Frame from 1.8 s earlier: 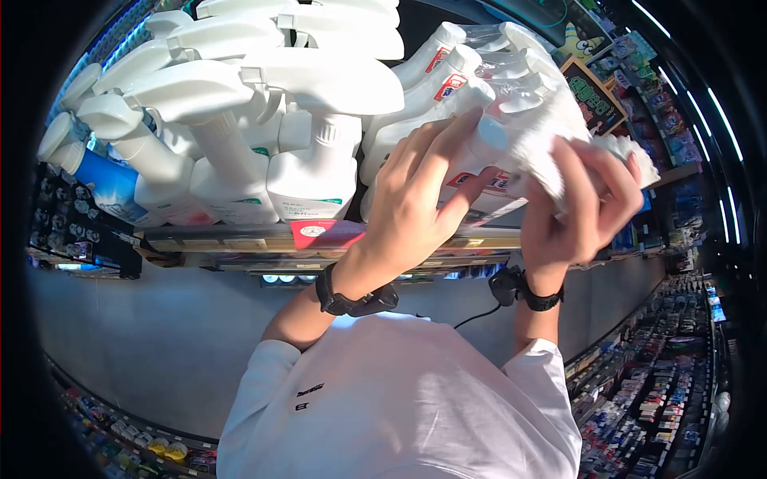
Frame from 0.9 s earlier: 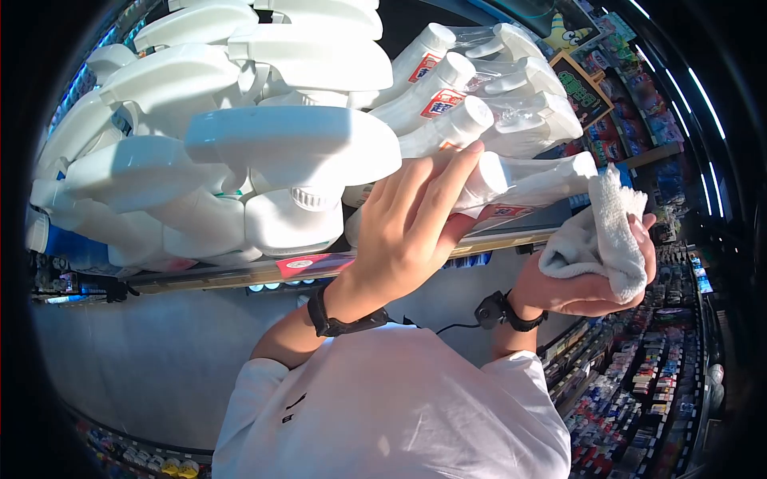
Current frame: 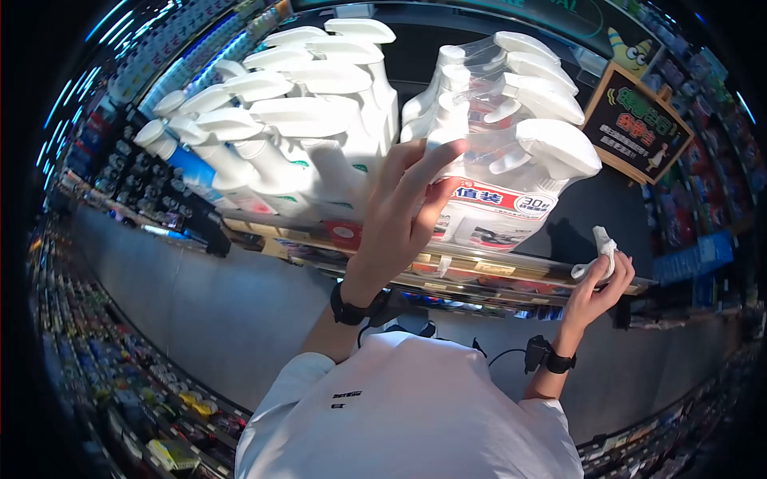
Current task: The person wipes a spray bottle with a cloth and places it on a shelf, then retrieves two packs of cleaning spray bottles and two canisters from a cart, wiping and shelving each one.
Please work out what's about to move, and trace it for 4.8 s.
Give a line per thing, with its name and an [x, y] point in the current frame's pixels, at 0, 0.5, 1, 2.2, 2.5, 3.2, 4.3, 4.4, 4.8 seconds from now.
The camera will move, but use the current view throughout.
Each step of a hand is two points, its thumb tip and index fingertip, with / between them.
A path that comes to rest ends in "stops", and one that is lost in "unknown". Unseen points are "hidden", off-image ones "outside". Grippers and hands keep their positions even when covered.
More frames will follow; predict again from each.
white cleaning cloth: [600, 255] [583, 253] [417, 318] [155, 269] [159, 245] [163, 222] [197, 227] [201, 232] [213, 241]
left hand: [448, 188]/[454, 144] [398, 250]/[391, 207] [322, 359]/[303, 312] [153, 281]/[154, 271] [155, 254]/[158, 245] [158, 226]/[163, 220] [192, 228]/[200, 223] [191, 229]/[199, 225] [243, 173]/[244, 167]
right hand: [604, 256]/[607, 252] [579, 251]/[579, 251] [432, 317]/[426, 313] [260, 323]/[281, 317] [265, 318]/[283, 317] [237, 303]/[257, 312] [207, 255]/[229, 239] [196, 241]/[214, 225] [206, 244]/[213, 243]

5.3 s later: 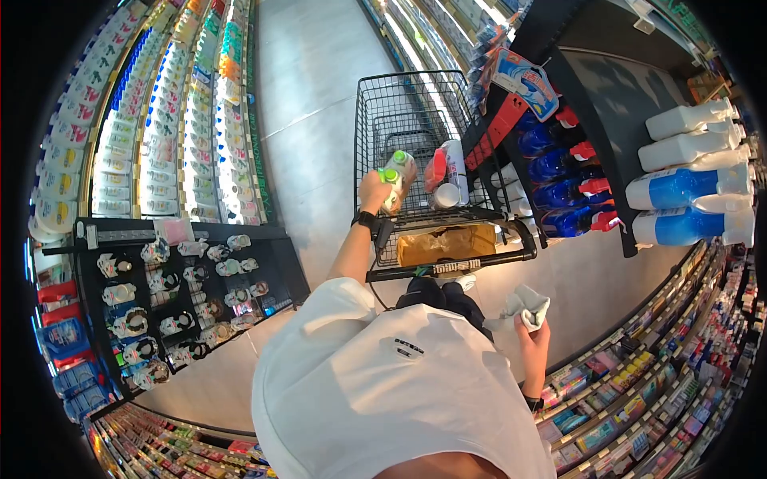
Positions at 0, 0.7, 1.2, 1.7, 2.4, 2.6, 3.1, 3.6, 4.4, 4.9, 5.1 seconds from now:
white cleaning cloth: [526, 308] [526, 254] [519, 322] [629, 364] [667, 353] [686, 343] [708, 308] [717, 280] [720, 226] [727, 191] [727, 193]
green-capped three-bottle spray pack: [393, 181] [413, 163] [549, 303] [626, 398] [694, 346] [707, 320] [720, 290] [721, 254] [722, 196] [751, 180] [748, 170]
left hand: [389, 185]/[383, 181] [402, 163]/[375, 117] [598, 342]/[635, 313] [646, 434]/[671, 420] [716, 348]/[718, 336] [732, 317]/[730, 309] [731, 317]/[739, 296] [735, 261]/[732, 248] [742, 210]/[736, 190] [751, 191]/[752, 182] [746, 177]/[748, 172]
right hand: [518, 318]/[523, 309] [528, 262]/[525, 252] [562, 298]/[539, 282] [635, 377]/[623, 357] [682, 369]/[683, 350] [696, 352]/[694, 329] [712, 304]/[705, 287] [724, 272]/[718, 256] [723, 223]/[711, 207] [727, 192]/[724, 180] [725, 195]/[725, 183]

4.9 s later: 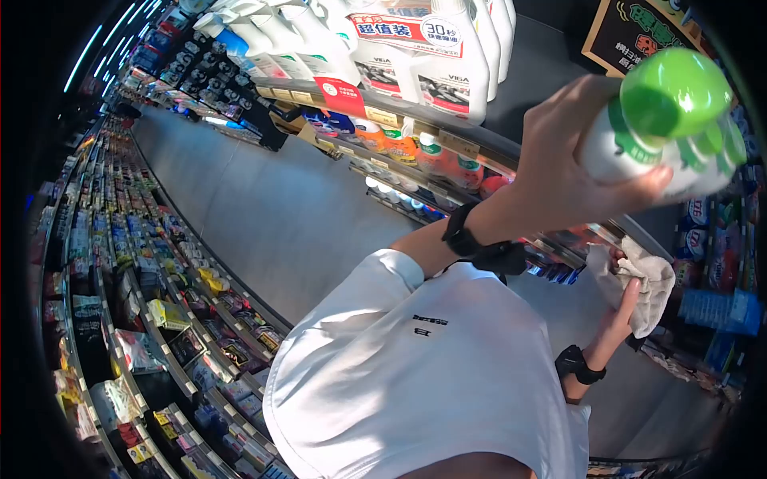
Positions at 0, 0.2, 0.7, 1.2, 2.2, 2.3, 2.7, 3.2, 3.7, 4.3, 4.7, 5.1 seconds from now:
white cleaning cloth: [638, 283] [634, 287] [626, 281] [623, 278] [646, 220] [638, 204] [646, 193] [673, 191] [689, 191] [689, 183] [682, 190] [668, 208]
green-capped three-bottle spray pack: [669, 138] [656, 104] [631, 107] [622, 102] [615, 120] [614, 118] [629, 123] [627, 121] [635, 123] [639, 120] [637, 122] [641, 134]
left hand: [661, 179]/[638, 97] [648, 133]/[624, 75] [627, 96]/[611, 63] [616, 89]/[601, 54] [601, 165]/[585, 97] [590, 158]/[581, 97] [600, 185]/[609, 129] [572, 130]/[577, 91] [579, 103]/[573, 49] [585, 104]/[599, 58] [609, 152]/[605, 83] [630, 173]/[619, 93]
right hand: [629, 276]/[644, 256] [621, 279]/[641, 259] [610, 274]/[623, 255] [610, 268]/[618, 253] [616, 207]/[652, 189] [603, 192]/[647, 170] [615, 171]/[627, 156] [643, 169]/[659, 155] [670, 165]/[682, 154] [670, 164]/[678, 151] [665, 168]/[670, 169] [652, 191]/[653, 188]

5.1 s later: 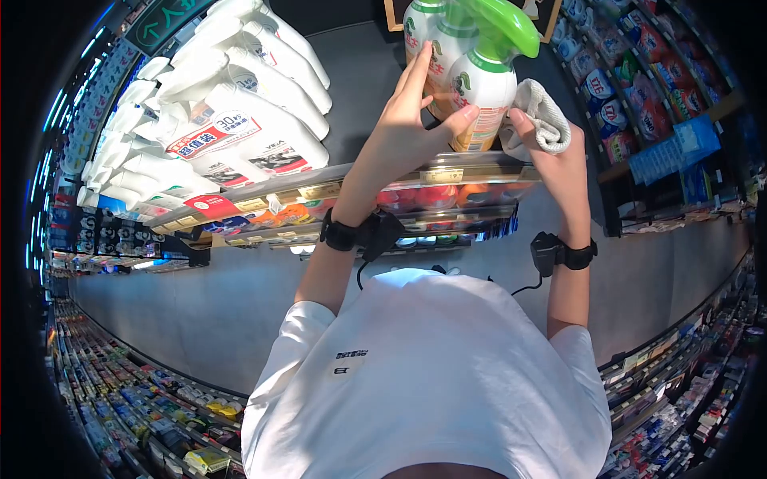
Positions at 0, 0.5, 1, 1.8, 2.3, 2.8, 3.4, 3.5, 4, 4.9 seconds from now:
white cleaning cloth: [539, 119] [535, 126] [531, 130] [513, 134] [570, 129] [557, 120] [565, 118] [601, 123] [617, 202] [453, 233]
green-capped three-bottle spray pack: [467, 72] [464, 78] [466, 71] [444, 69] [462, 67] [481, 92] [474, 101] [472, 97] [469, 97] [457, 99]
left hand: [474, 117]/[426, 49] [462, 107]/[441, 52] [466, 102]/[455, 50] [488, 107]/[412, 36] [443, 97]/[421, 48] [432, 98]/[423, 52] [453, 114]/[432, 74] [444, 110]/[421, 72] [449, 108]/[408, 72] outside
right hand: [510, 116]/[514, 111] [502, 125]/[507, 118] [500, 128]/[507, 118] [480, 142]/[485, 122] [554, 123]/[564, 104] [515, 122]/[522, 104] [533, 122]/[540, 94] [614, 124]/[606, 107] [636, 208]/[629, 194] [446, 256]/[455, 227]

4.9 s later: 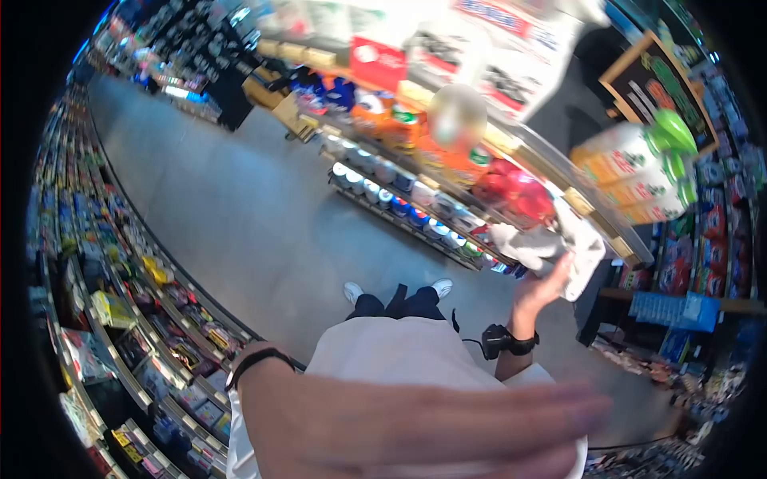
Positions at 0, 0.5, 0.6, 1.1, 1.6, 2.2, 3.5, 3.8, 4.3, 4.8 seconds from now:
white cleaning cloth: [566, 247] [296, 182] [281, 158] [211, 75] [230, 51] [306, 40] [188, 32] [157, 109] [166, 307] [272, 352]
red spray bottle and refill pack: hidden [314, 53] [314, 53] [314, 53] [314, 53] [308, 60] [223, 56] [209, 100] [214, 220] [319, 318]
left hand: [528, 453]/[570, 408] [86, 342]/[61, 265] [69, 288]/[54, 223] [100, 92]/[100, 73] [123, 68]/[126, 66] [166, 36]/[171, 33] [225, 29]/[240, 36] [205, 63]/[225, 59] [178, 166]/[198, 164] [251, 228]/[285, 224]
right hand: [554, 259]/[564, 244] [283, 191]/[296, 163] [272, 168]/[282, 144] [204, 82]/[208, 75] [226, 53]/[232, 45] [292, 40]/[320, 35] [187, 33]/[207, 25] [162, 94]/[182, 101] [165, 288]/[190, 304] [279, 335]/[316, 369]

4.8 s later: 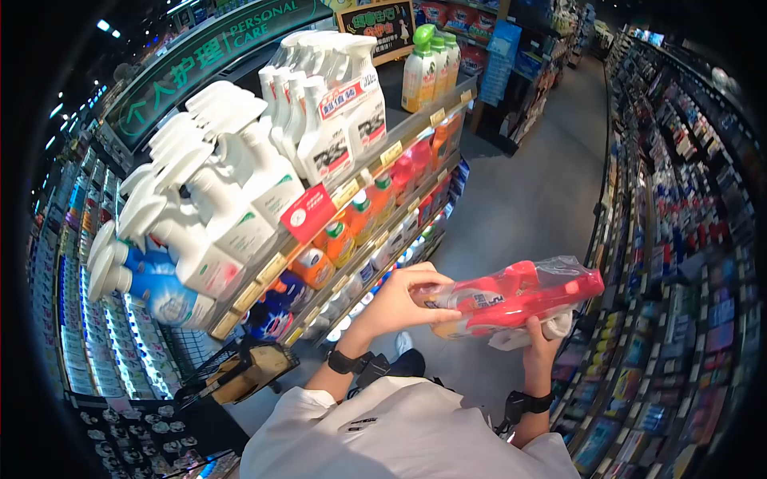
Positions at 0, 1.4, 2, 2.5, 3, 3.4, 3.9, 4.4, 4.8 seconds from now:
white cleaning cloth: [542, 329] [475, 65] [468, 58] [479, 56] [473, 58] stops
red spray bottle and refill pack: [509, 299] [400, 114] [392, 85] [388, 71] [395, 72] [398, 71] [401, 65] [395, 64] [394, 66]
left hand: [456, 317]/[453, 290] [443, 125]/[411, 123] [436, 94]/[408, 91] [409, 81]/[396, 74] [414, 78]/[381, 61] [411, 82]/[381, 54] [411, 70]/[385, 43] [397, 50]/[373, 50] [394, 54]/[376, 51]
right hand: [530, 317]/[550, 294] [459, 69]/[459, 52] [455, 65]/[449, 56] [466, 59]/[459, 52] [462, 65]/[454, 54] stops

